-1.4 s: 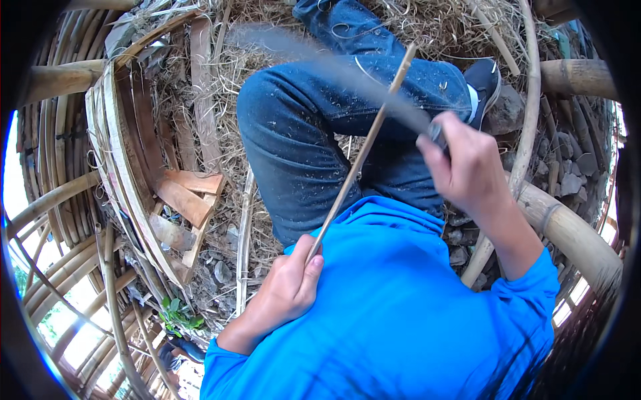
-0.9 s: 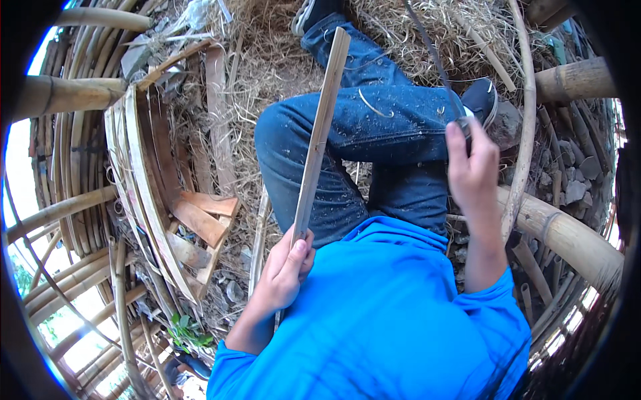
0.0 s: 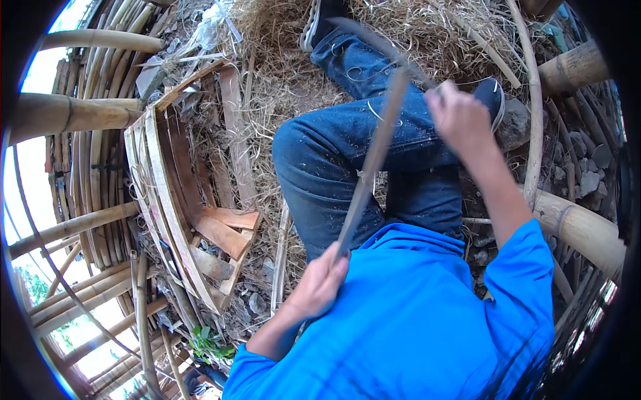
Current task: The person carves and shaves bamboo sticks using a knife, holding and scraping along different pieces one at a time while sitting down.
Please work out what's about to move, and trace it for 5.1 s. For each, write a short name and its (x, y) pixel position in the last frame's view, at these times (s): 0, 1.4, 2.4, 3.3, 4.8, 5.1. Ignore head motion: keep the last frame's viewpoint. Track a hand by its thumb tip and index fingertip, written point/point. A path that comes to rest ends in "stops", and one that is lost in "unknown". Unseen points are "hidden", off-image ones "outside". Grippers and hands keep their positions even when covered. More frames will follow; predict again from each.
flat bamboo strip: (363, 188) (347, 189) (351, 223) (329, 229) (354, 118) (344, 141)
long knife with dark handle: (403, 62) (329, 150) (404, 81) (339, 161) (422, 92) (393, 90)
left hand: (345, 258)/(348, 263) (339, 252)/(345, 258) (335, 271)/(346, 276) (325, 280)/(334, 276) (350, 165)/(356, 183) (353, 191)/(353, 197)
right hand: (438, 92)/(454, 95) (390, 170)/(411, 161) (438, 120)/(456, 121) (398, 170)/(419, 158) (411, 120)/(405, 128) (377, 135)/(380, 140)

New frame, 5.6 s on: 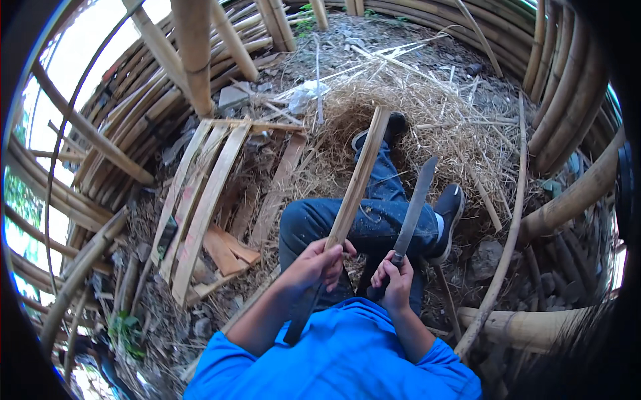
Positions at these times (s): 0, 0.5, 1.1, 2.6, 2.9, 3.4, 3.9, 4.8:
flat bamboo strip: (343, 222) (363, 278) (368, 283) (387, 270) (387, 268) (382, 266) (364, 262) (357, 264)
long knife with dark handle: (409, 225) (425, 230) (427, 230) (375, 254) (379, 253) (383, 247) (368, 242) (371, 236)
left hand: (340, 244)/(353, 249) (362, 289)/(358, 303) (365, 293)/(355, 303) (380, 278)/(382, 279) (382, 275)/(380, 277) (375, 274)/(371, 279) (361, 272)/(357, 284) (351, 276)/(346, 286)
right hand: (385, 257)/(387, 256) (384, 258)/(397, 254) (406, 263)/(409, 260) (409, 268)/(414, 269) (415, 266)/(419, 261) (426, 257)/(431, 253) (401, 262)/(409, 263) (397, 264)/(402, 263)

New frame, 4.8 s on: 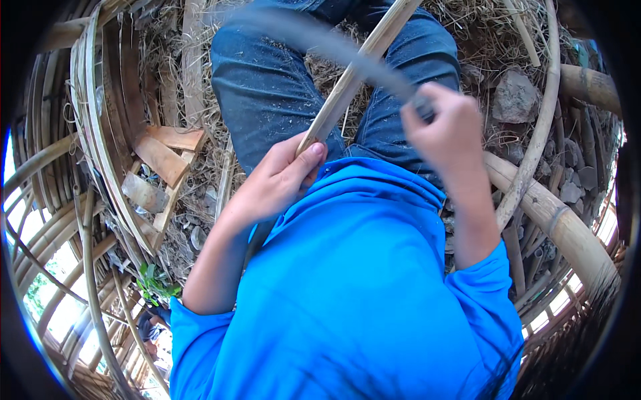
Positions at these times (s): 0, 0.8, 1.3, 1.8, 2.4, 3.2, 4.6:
flat bamboo strip: (329, 115) (308, 126) (307, 116) (317, 104) (280, 107) (316, 116) (277, 123)
long knife with dark handle: (346, 55) (505, 45) (301, 92) (356, 45) (421, 6) (400, 10) (516, 42)
left hand: (322, 142)/(320, 161) (289, 169)/(288, 184) (300, 151)/(300, 166) (305, 150)/(302, 164) (271, 154)/(273, 170) (297, 162)/(297, 174) (268, 169)/(263, 172)
right hand: (406, 103)/(414, 100) (505, 64)/(506, 69) (379, 107)/(389, 102) (422, 58)/(430, 54) (455, 62)/(457, 63) (454, 40)/(461, 42) (515, 68)/(515, 75)

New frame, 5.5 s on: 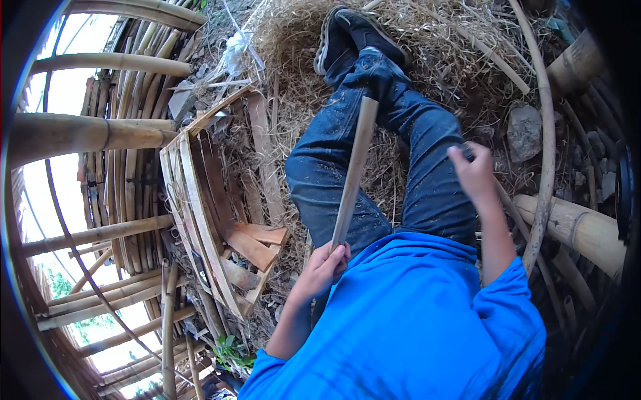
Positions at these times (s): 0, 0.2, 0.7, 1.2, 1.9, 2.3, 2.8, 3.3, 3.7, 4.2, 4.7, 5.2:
flat bamboo strip: (347, 205) (360, 201) (377, 218) (369, 215) (304, 218) (344, 201) (351, 207) (355, 203) (370, 208) (353, 213) (366, 215) (377, 208)
long knife with dark handle: (453, 132) (412, 130) (405, 115) (408, 156) (525, 59) (366, 157) (437, 72) (406, 145) (394, 168) (465, 125) (408, 116) (368, 185)
left hand: (342, 244)/(345, 255) (353, 243)/(355, 264) (379, 234)/(363, 238) (371, 232)/(353, 235) (312, 239)/(304, 252) (347, 215)/(332, 226) (348, 227)/(333, 237) (371, 223)/(348, 226) (365, 224)/(357, 222) (353, 223)/(350, 230) (368, 230)/(363, 232) (379, 227)/(377, 234)
right hand: (452, 146)/(456, 152) (401, 170)/(397, 162) (387, 178)/(390, 170) (451, 154)/(453, 151) (525, 90)/(530, 95) (410, 163)/(418, 162) (470, 105)/(473, 106) (424, 172)/(434, 177) (433, 161)/(436, 154) (463, 145)/(472, 150) (451, 129)/(456, 128) (422, 186)/(428, 182)

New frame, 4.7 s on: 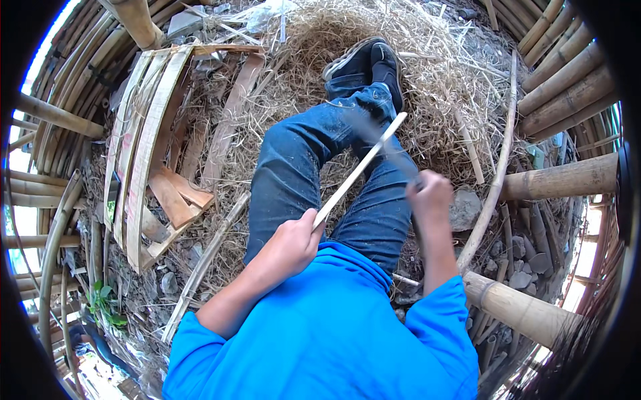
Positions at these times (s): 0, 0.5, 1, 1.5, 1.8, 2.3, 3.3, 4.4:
flat bamboo strip: (324, 212) (336, 210) (327, 221) (327, 211) (329, 208) (289, 204) (278, 199) (290, 180)
long knife with dark handle: (389, 152) (333, 189) (444, 153) (343, 196) (356, 183) (478, 167) (500, 173) (433, 206)
left hand: (321, 226)/(314, 226) (330, 228)/(325, 233) (322, 237)/(314, 242) (315, 224)/(308, 220) (319, 220)/(312, 215) (288, 215)/(279, 217) (272, 216)/(262, 214) (284, 207)/(268, 208)
right hand: (417, 179)/(420, 181) (378, 210)/(384, 210) (446, 182)/(447, 190) (381, 216)/(389, 213) (396, 200)/(403, 197) (472, 176)/(473, 183) (491, 183)/(495, 190) (431, 215)/(429, 223)

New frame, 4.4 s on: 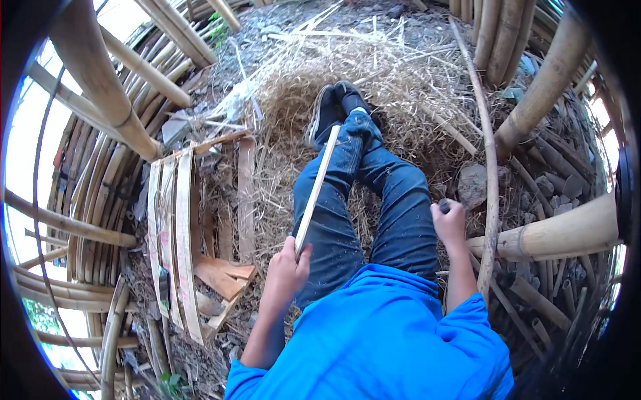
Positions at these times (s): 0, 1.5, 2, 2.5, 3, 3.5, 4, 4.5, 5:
flat bamboo strip: (306, 220) (247, 137) (289, 56) (273, 110) (264, 106) (289, 102) (290, 98) (279, 93) (287, 99)
long knife with dark handle: (436, 192) (355, 26) (353, 9) (339, 52) (284, 77) (300, 93) (316, 87) (297, 83) (302, 94)
left hand: (308, 243)/(297, 249) (257, 182)/(248, 185) (275, 88)/(275, 92) (274, 122)/(274, 128) (264, 119)/(267, 131) (284, 112)/(284, 126) (286, 106)/(286, 122) (276, 105)/(278, 118) (285, 107)/(286, 120)
right hand: (438, 200)/(440, 207) (357, 80)/(375, 98) (338, 35)/(343, 56) (331, 68)/(338, 78) (306, 93)/(316, 97) (341, 85)/(344, 82) (355, 80)/(358, 74) (335, 94)/(340, 90) (345, 88)/(346, 84)

